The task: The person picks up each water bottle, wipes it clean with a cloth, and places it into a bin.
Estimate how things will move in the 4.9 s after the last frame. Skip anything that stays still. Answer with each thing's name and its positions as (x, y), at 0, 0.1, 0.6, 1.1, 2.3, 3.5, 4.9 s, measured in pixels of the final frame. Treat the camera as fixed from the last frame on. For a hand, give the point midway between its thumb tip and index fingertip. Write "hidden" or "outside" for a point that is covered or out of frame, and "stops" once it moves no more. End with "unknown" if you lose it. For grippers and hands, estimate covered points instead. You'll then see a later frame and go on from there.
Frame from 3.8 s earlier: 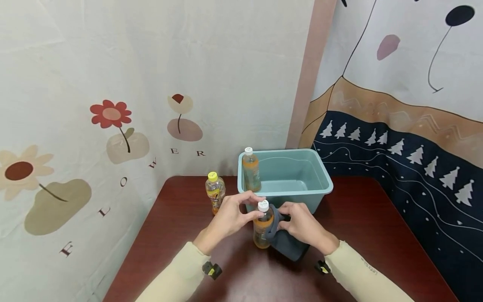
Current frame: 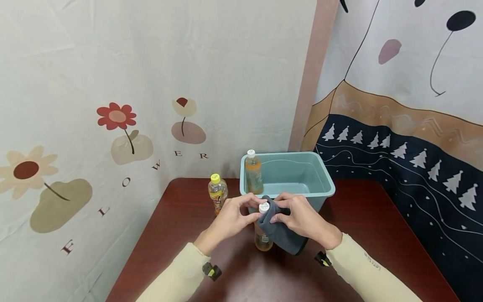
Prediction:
dark gray cloth: (282, 230) (283, 230) (286, 238) (286, 252) (288, 240) (283, 229) (292, 226)
right hand: (262, 214) (263, 216) (268, 223) (270, 237) (268, 222) (264, 211) (278, 211)

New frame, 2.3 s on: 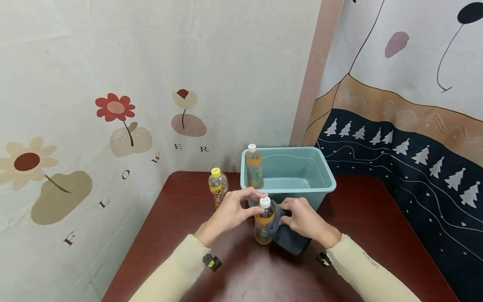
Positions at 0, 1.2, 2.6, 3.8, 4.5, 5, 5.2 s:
dark gray cloth: (288, 235) (284, 224) (293, 222) (285, 229) (288, 248) stops
right hand: (268, 217) (264, 207) (279, 207) (269, 216) (270, 238) (270, 238) (270, 234)

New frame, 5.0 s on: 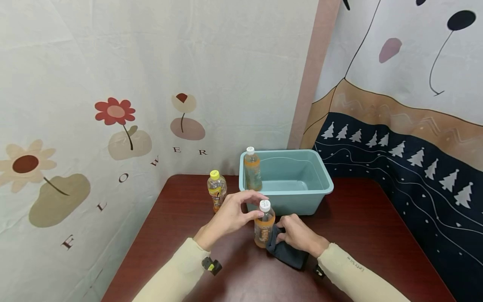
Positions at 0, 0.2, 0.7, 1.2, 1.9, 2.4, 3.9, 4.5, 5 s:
dark gray cloth: (286, 250) (286, 249) (288, 237) (282, 228) (285, 230) (286, 243) (287, 237) (283, 227) (284, 230)
right hand: (268, 239) (268, 235) (268, 219) (263, 211) (267, 217) (269, 229) (269, 219) (264, 211) (267, 216)

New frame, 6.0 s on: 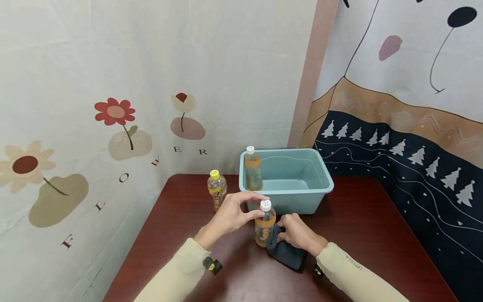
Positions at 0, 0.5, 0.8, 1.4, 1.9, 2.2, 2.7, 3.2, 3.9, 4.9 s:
dark gray cloth: (286, 251) (287, 251) (287, 245) (283, 227) (283, 227) (285, 231) (286, 249) (286, 250) (281, 226) (282, 228)
right hand: (269, 238) (269, 236) (270, 228) (264, 210) (265, 212) (269, 216) (270, 233) (270, 233) (264, 210) (266, 215)

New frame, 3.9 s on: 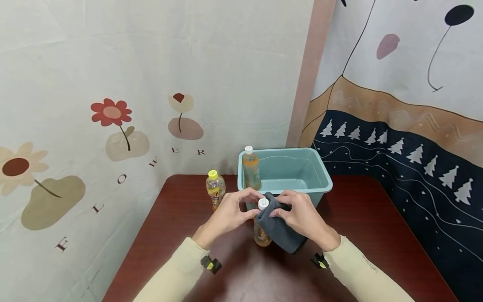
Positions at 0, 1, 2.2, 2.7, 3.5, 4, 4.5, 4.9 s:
dark gray cloth: (281, 226) (282, 229) (283, 239) (280, 226) (283, 243) (284, 250) (283, 228) (282, 229)
right hand: (264, 210) (265, 216) (267, 222) (262, 208) (269, 225) (270, 234) (265, 212) (266, 214)

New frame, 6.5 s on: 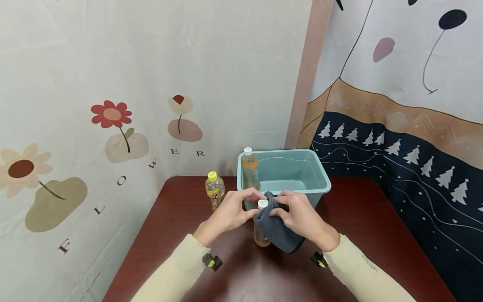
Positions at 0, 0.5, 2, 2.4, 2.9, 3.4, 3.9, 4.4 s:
white-capped bottle with orange label: (261, 225) (254, 206) (254, 181) stops
dark gray cloth: (278, 226) (289, 223) (298, 230) (302, 231) (298, 232) (289, 229) (276, 224) (283, 231)
yellow-capped bottle: (215, 192) (215, 192) (215, 192) (215, 192) (227, 193) (254, 211) (263, 217) (258, 217)
left hand: (257, 207) (245, 183) (248, 169) (218, 172) (214, 186) (242, 205) (257, 206) (257, 209)
right hand: (263, 209) (277, 210) (286, 216) (291, 217) (286, 219) (279, 217) (264, 209) (266, 220)

